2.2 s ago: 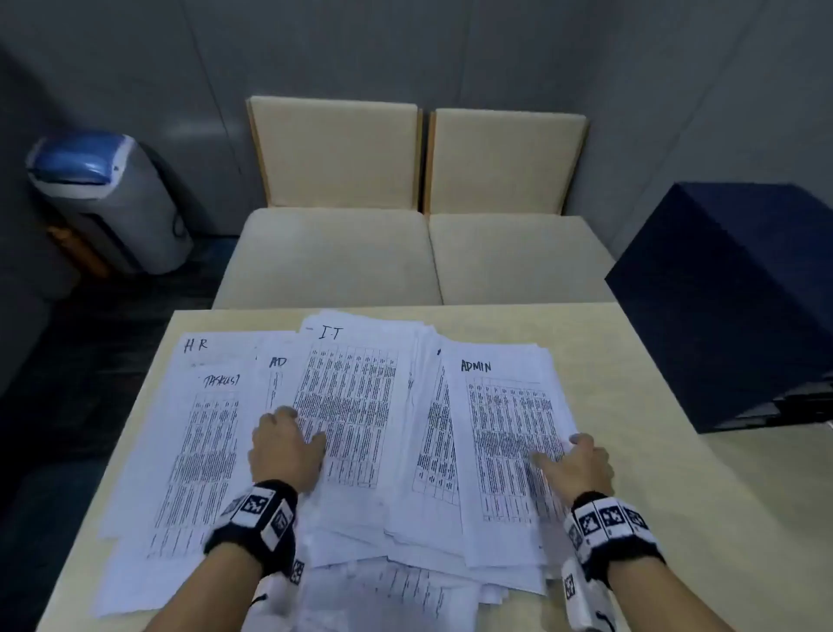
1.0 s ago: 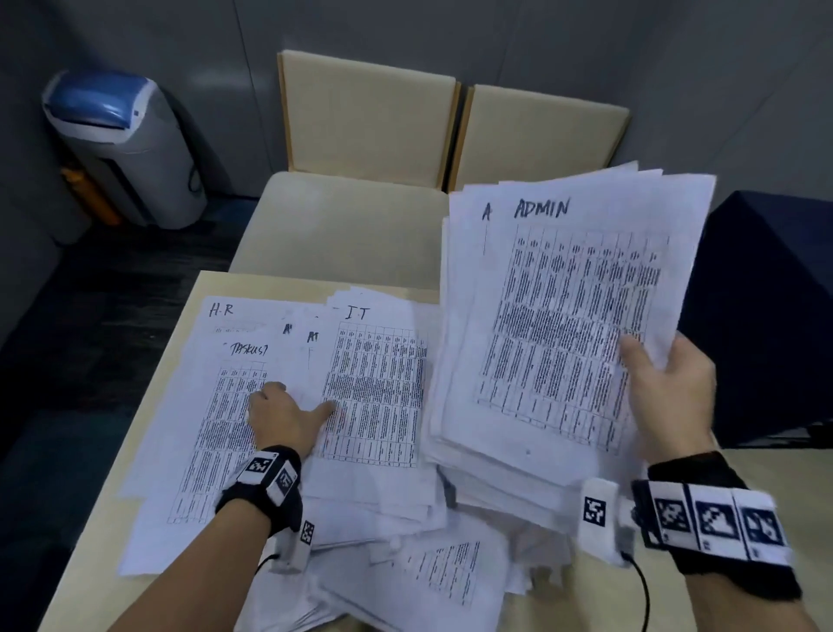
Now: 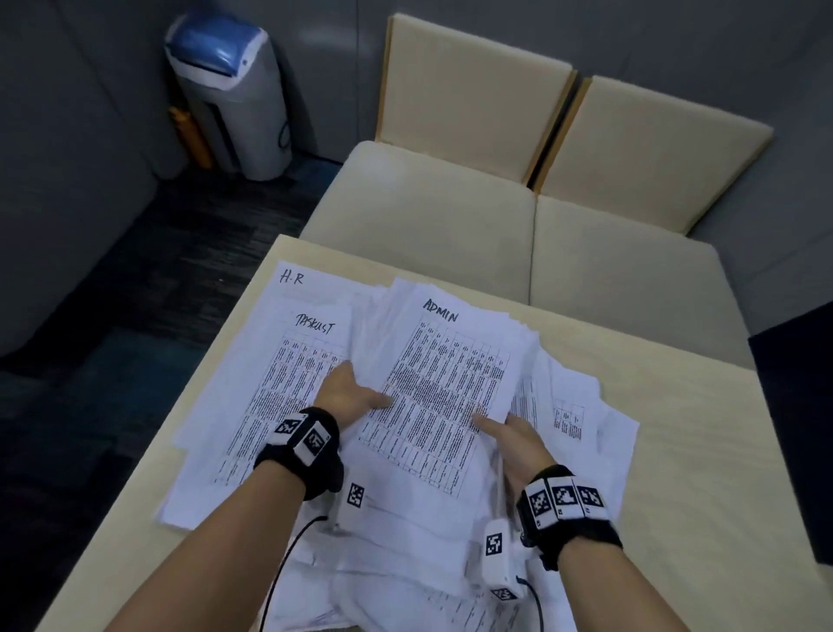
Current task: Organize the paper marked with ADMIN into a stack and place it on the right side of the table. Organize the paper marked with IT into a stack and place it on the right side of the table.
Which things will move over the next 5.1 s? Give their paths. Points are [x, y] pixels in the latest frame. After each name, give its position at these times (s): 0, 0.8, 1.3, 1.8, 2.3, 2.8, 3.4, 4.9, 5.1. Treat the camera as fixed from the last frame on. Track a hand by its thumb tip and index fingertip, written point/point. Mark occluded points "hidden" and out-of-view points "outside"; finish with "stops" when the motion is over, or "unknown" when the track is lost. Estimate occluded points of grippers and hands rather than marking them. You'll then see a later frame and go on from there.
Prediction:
paper stack marked ADMIN: [432, 410] [426, 426] [502, 352] [425, 454] [624, 281] [488, 386] [512, 378] [742, 488] [742, 488]
left hand: [394, 398]/[365, 377] [390, 427]/[371, 384] [412, 419]/[436, 346] [375, 443]/[377, 383] [464, 336]/[370, 213] [439, 352]/[418, 312] [438, 370]/[430, 349] [444, 462]/[387, 420] [455, 455]/[414, 416]
right hand: [466, 413]/[471, 407] [499, 418]/[500, 433] [636, 386]/[584, 352] [537, 407]/[495, 413] [696, 408]/[682, 354] [537, 398]/[550, 371] [534, 483]/[546, 458] [545, 479]/[567, 476] [543, 487]/[554, 476]

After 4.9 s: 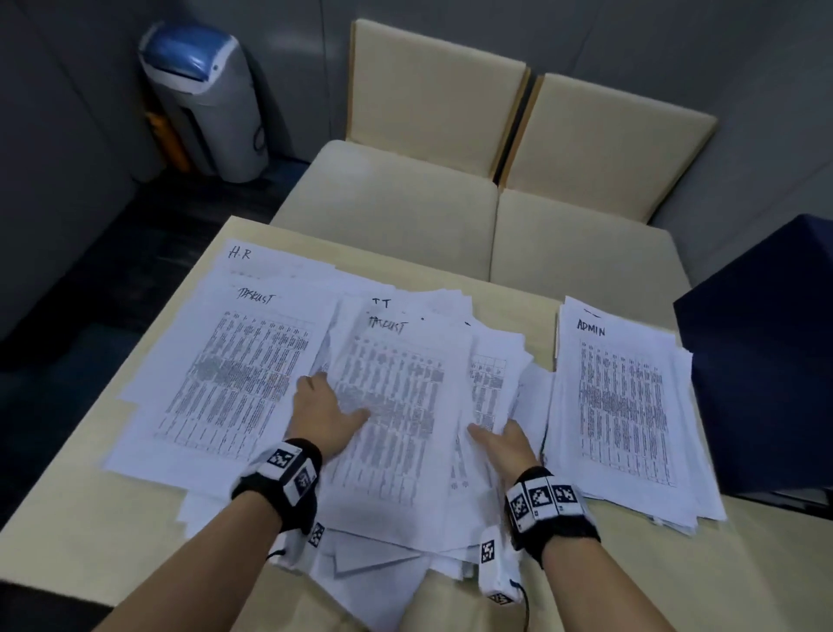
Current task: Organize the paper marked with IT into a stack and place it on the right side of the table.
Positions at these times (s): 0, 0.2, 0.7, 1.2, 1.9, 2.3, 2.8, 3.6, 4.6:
paper stack marked Admin and I.T: [484, 404] [482, 409] [454, 392] [540, 351] [562, 258] [512, 248] [440, 311] [430, 277] [394, 289]
left hand: [370, 408]/[321, 374] [380, 401]/[347, 371] [384, 387]/[358, 372] [406, 380]/[375, 384] [322, 199]/[400, 232] [328, 239]/[356, 194] [369, 284]/[373, 248] [353, 267]/[333, 228] [342, 282]/[341, 260]
right hand: [466, 423]/[494, 425] [462, 428]/[475, 421] [497, 396]/[508, 390] [603, 360]/[599, 351] [682, 274]/[683, 246] [591, 296]/[581, 275] [482, 347]/[495, 341] [479, 309]/[492, 289] [509, 187]/[501, 192]

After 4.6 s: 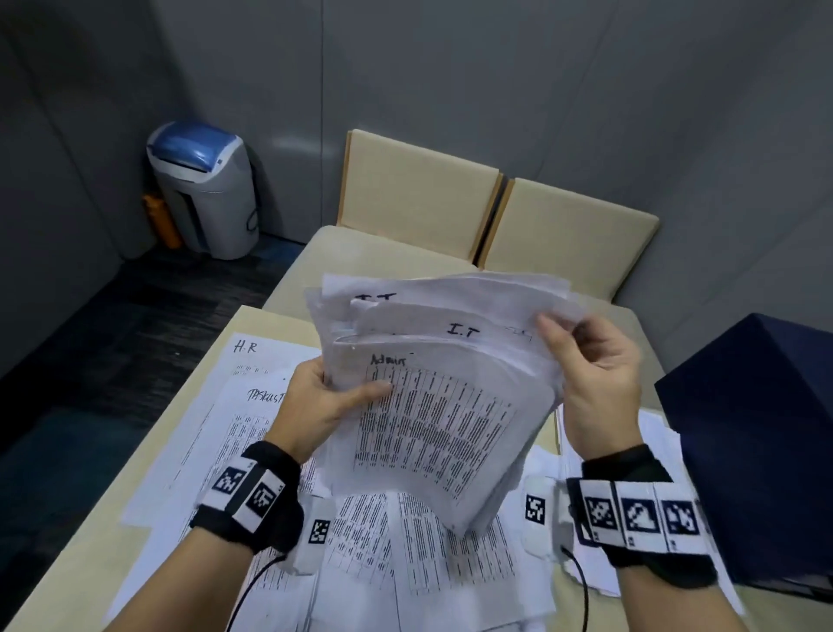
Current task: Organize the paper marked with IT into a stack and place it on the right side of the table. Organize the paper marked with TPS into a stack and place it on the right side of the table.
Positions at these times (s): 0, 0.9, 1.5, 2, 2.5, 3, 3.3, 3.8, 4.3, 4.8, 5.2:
paper stack marked Admin and I.T: [436, 397] [446, 402] [447, 412] [454, 406] [474, 401] [633, 473] [633, 481] stops
paper stack marked TASKLIST: hidden hidden hidden hidden [452, 505] [452, 505] [452, 505] [452, 505] [462, 504] [482, 466] [440, 520]
left hand: [383, 389]/[379, 366] [407, 398]/[380, 346] [413, 300]/[358, 285] [394, 424]/[375, 370] [427, 415]/[419, 399] [490, 507]/[483, 504] [457, 503]/[444, 493] [413, 478]/[342, 454] [391, 491]/[351, 460] [379, 469]/[372, 454] [386, 483]/[379, 481]
right hand: [549, 321]/[546, 328] [476, 419]/[489, 382] [472, 451]/[488, 403] [482, 427]/[494, 406] [543, 489]/[543, 472] [708, 545]/[701, 540] [633, 501]/[631, 493] [533, 551]/[549, 563] [583, 464]/[577, 497] [557, 434]/[554, 439] [514, 522]/[522, 518]

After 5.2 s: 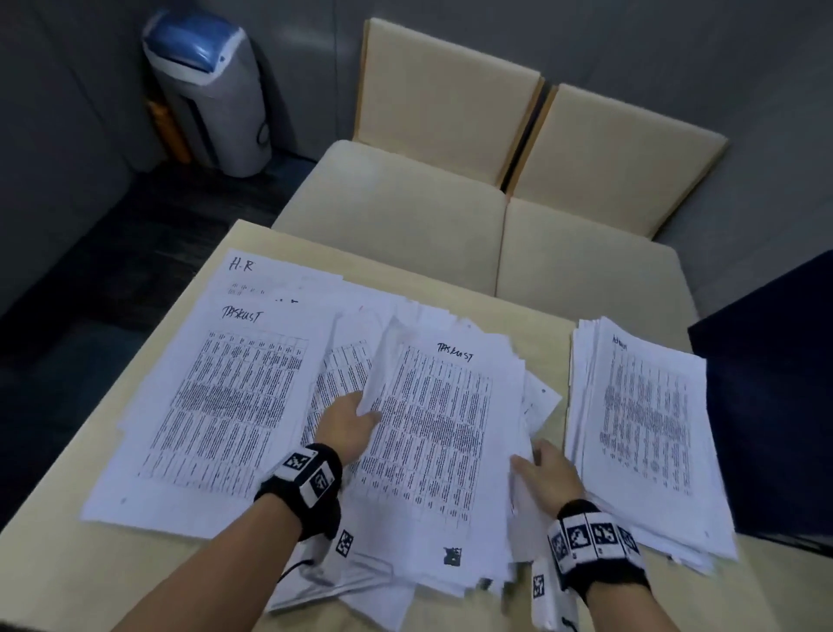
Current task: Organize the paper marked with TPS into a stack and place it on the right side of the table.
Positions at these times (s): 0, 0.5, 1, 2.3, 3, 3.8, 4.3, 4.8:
paper stack marked TASKLIST: [436, 450] [452, 441] [441, 436] [334, 438] [371, 427] [388, 387] [387, 236] [375, 339]
left hand: [381, 411]/[375, 408] [422, 437]/[406, 404] [407, 428]/[390, 383] [269, 388]/[236, 375] [286, 375]/[249, 355] [303, 388]/[308, 347] [295, 271]/[281, 241] [288, 265]/[282, 233]
right hand: [512, 457]/[522, 454] [529, 426]/[533, 460] [491, 442]/[492, 435] [383, 423]/[388, 424] [412, 445]/[417, 439] [434, 403]/[438, 413] [422, 295]/[426, 292] [427, 354]/[453, 326]

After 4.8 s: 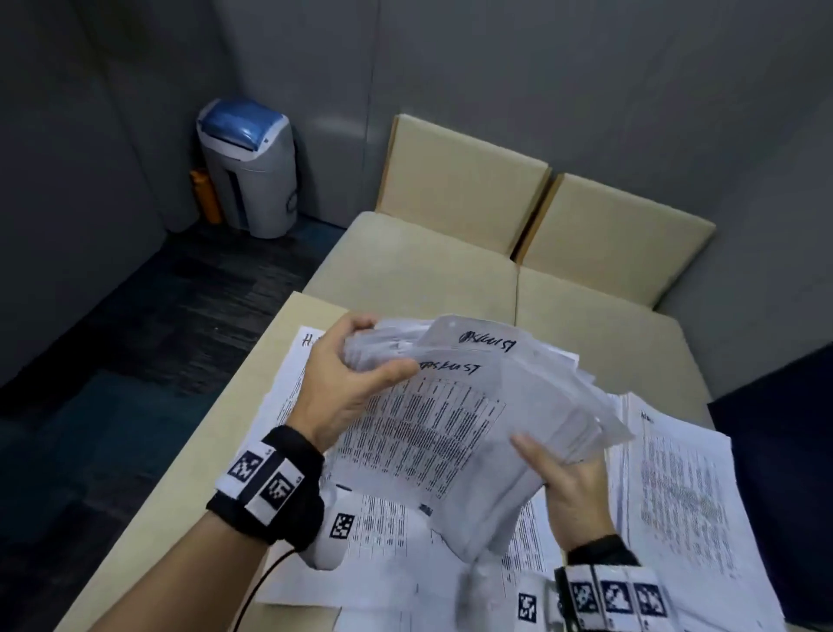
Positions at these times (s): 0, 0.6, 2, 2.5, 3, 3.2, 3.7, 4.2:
paper stack marked TASKLIST: [462, 424] [454, 402] [471, 386] [479, 371] [487, 393] [506, 384] [531, 478] [716, 510]
left hand: [417, 367]/[386, 329] [425, 361]/[388, 301] [427, 367]/[408, 355] [448, 355]/[421, 318] [437, 368]/[405, 302] [433, 403]/[416, 357] [491, 472]/[460, 413] [608, 514]/[593, 486]
right hand: [511, 440]/[526, 412] [534, 415]/[556, 381] [595, 382]/[596, 384] [527, 384]/[542, 370] [522, 406]/[531, 401] [563, 403]/[569, 379] [572, 581]/[575, 549] [768, 593]/[766, 571]

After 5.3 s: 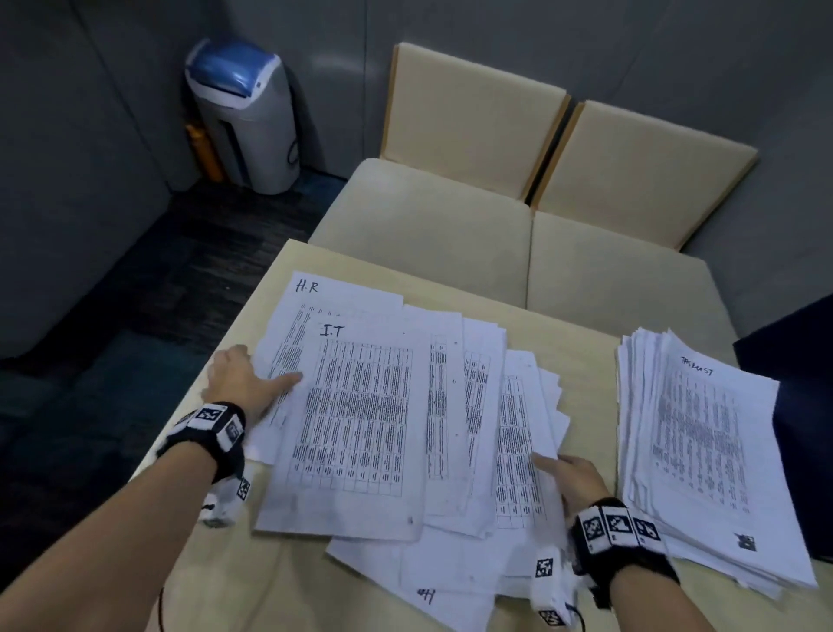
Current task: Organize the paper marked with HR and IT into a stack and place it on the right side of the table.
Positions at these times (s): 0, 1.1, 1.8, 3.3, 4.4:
paper stack marked IT and HR: [391, 424] [322, 292] [332, 339] outside outside
left hand: [302, 375]/[241, 353] [411, 338]/[397, 297] [410, 292]/[365, 233] [556, 438]/[561, 407] [691, 445]/[626, 393]
right hand: [518, 452]/[541, 464] [506, 364]/[526, 360] [480, 376]/[499, 346] [670, 523]/[671, 499] [747, 461]/[758, 469]

